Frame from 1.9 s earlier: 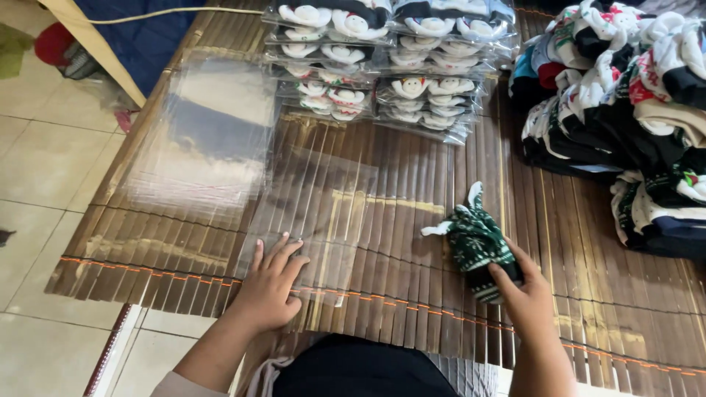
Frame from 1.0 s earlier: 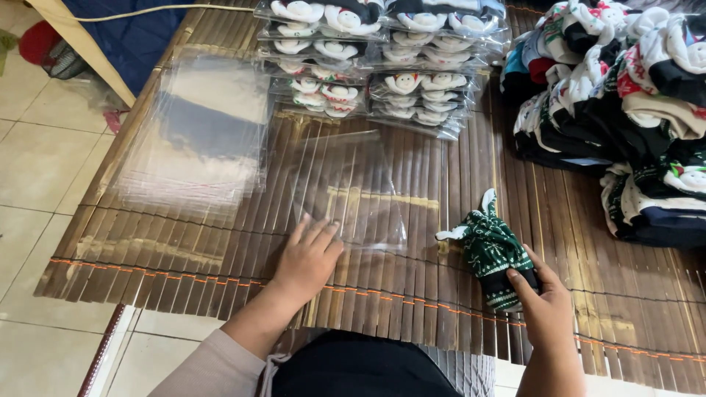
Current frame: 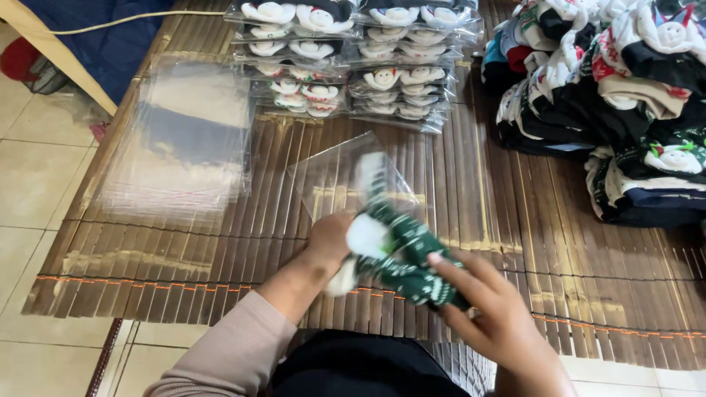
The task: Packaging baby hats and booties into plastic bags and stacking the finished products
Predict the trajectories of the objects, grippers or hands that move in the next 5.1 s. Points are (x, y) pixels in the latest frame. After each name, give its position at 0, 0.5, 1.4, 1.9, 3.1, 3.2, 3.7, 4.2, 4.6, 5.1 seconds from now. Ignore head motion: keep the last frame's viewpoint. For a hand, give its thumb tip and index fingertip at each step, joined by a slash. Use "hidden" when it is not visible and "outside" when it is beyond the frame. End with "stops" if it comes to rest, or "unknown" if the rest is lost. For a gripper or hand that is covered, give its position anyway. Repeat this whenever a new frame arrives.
clear plastic bag: (351, 185) (361, 187) (360, 188) (365, 183) (359, 176) (378, 181) (405, 210) (404, 210) (406, 221) (406, 230)
green patterned baby hat and booties set: (406, 256) (432, 269) (458, 295) (445, 295) (415, 250) (410, 251) (405, 232) (405, 226) (402, 224) (408, 235)
left hand: (369, 223)/(361, 239) (373, 222)/(379, 206) (370, 249)/(371, 225) (380, 225)/(378, 240) (386, 232)/(394, 220) (390, 237)/(400, 225) (423, 268)/(439, 257) (425, 288)/(447, 276) (409, 264)/(429, 246) (415, 279)/(431, 254)
right hand: (445, 305)/(436, 255) (466, 288)/(446, 248) (498, 312)/(470, 271) (483, 304)/(456, 268) (426, 270)/(437, 238) (420, 272)/(434, 242) (409, 278)/(430, 248) (424, 269)/(428, 242) (402, 287)/(422, 255) (418, 294)/(424, 276)

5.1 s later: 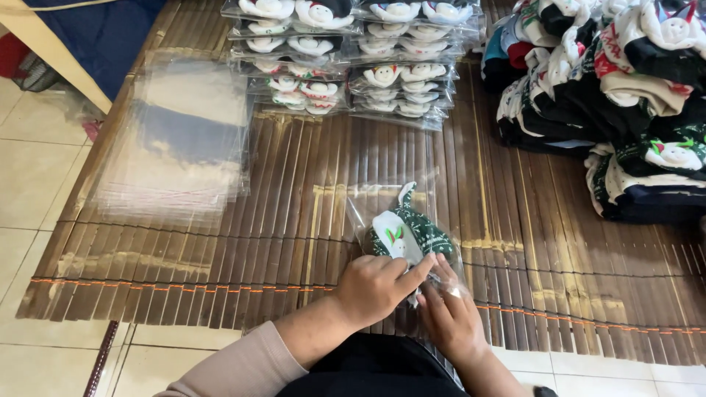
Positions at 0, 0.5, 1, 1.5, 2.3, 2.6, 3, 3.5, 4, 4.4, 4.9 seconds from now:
clear plastic bag: (406, 229) (405, 226) (408, 222) (407, 217) (417, 227) (412, 226) (421, 221) (425, 187) (404, 211) (401, 225) (400, 227)
green patterned baby hat and booties set: (408, 235) (409, 235) (410, 231) (406, 222) (414, 224) (411, 220) (421, 221) (414, 221) (402, 193) (404, 203) (401, 203)
left hand: (415, 279)/(431, 253) (420, 294)/(445, 286) (414, 285)/(436, 274) (423, 299)/(440, 277) (397, 271)/(423, 263) (406, 249)/(416, 241) (386, 206)/(400, 190) (375, 159)/(375, 154) (356, 232)/(364, 232) (343, 259)/(365, 249) (401, 239)/(393, 181)
right hand: (419, 293)/(424, 276) (399, 289)/(396, 253) (398, 292)/(397, 257) (395, 274)/(396, 240) (494, 271)/(491, 233) (460, 258)/(462, 230) (447, 242)/(445, 216) (470, 199)/(470, 188) (448, 248)/(436, 235) (472, 246)/(445, 242) (406, 225)/(418, 189)

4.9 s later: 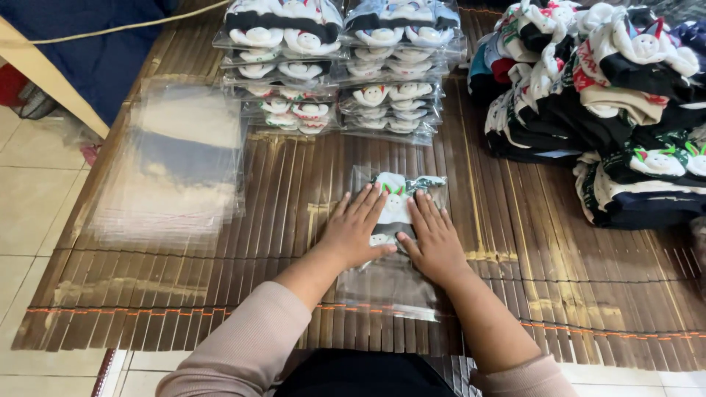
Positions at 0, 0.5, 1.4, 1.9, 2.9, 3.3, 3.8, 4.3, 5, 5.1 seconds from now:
clear plastic bag: (394, 237) (394, 237) (396, 236) (397, 237) (397, 238) (397, 235) (405, 216) (402, 220) stops
left hand: (395, 249)/(385, 192) (392, 252)/(382, 194) (393, 264)/(394, 204) (344, 234)/(330, 238) (340, 249)/(343, 247) (343, 249)/(346, 243) (348, 235)/(339, 212) (342, 249)/(351, 238) (348, 238)/(354, 218) (349, 240)/(355, 218)
right hand: (400, 235)/(410, 198) (396, 238)/(409, 199) (396, 259)/(411, 207) (453, 253)/(454, 249) (449, 264)/(449, 258) (450, 264)/(450, 258) (460, 250)/(463, 246) (452, 267)/(456, 262) (463, 254)/(465, 249) (463, 255)/(466, 250)

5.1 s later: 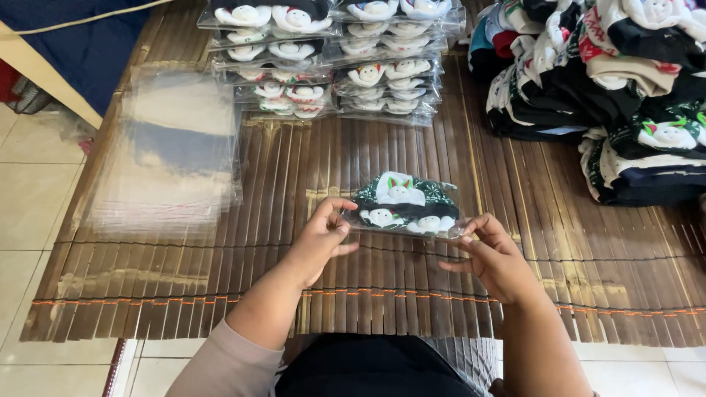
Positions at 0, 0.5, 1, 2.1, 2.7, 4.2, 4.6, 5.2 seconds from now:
clear plastic bag: (405, 207) (402, 215) (399, 221) (388, 226) (383, 221) (376, 222) (367, 224) (360, 215)
green patterned baby hat and booties set: (405, 205) (402, 213) (397, 219) (388, 225) (383, 221) (376, 222) (367, 222) (360, 212)
left hand: (347, 228)/(353, 205) (343, 243)/(354, 229) (341, 247)/(344, 237) (345, 233)/(333, 214) (370, 210)/(373, 179) (375, 209)/(375, 183) (393, 254)/(389, 209) (373, 244)/(376, 224)
right hand: (463, 239)/(467, 235) (451, 269)/(447, 261) (442, 253)/(455, 242) (386, 260)/(388, 219) (381, 223)/(386, 192) (380, 218)/(382, 187) (380, 268)/(384, 227) (387, 252)/(386, 226)

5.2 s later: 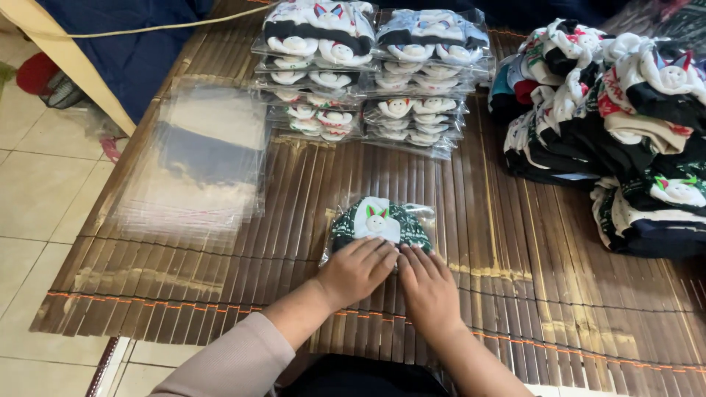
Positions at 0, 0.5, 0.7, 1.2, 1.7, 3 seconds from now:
clear plastic bag: (381, 237) (391, 243) (393, 258) outside (314, 24) (325, 19)
green patterned baby hat and booties set: (381, 235) (391, 242) (393, 258) (352, 140) (311, 24) (325, 19)
left hand: (390, 267)/(395, 248) (382, 264)/(387, 253) (374, 272)/(374, 260) (322, 290)/(304, 258) (309, 289)/(294, 260) (318, 285)/(307, 254)
right hand: (403, 276)/(404, 251) (410, 273)/(403, 241) (424, 254)/(403, 247) outside (324, 71)/(306, 19) (319, 79)/(315, 16)

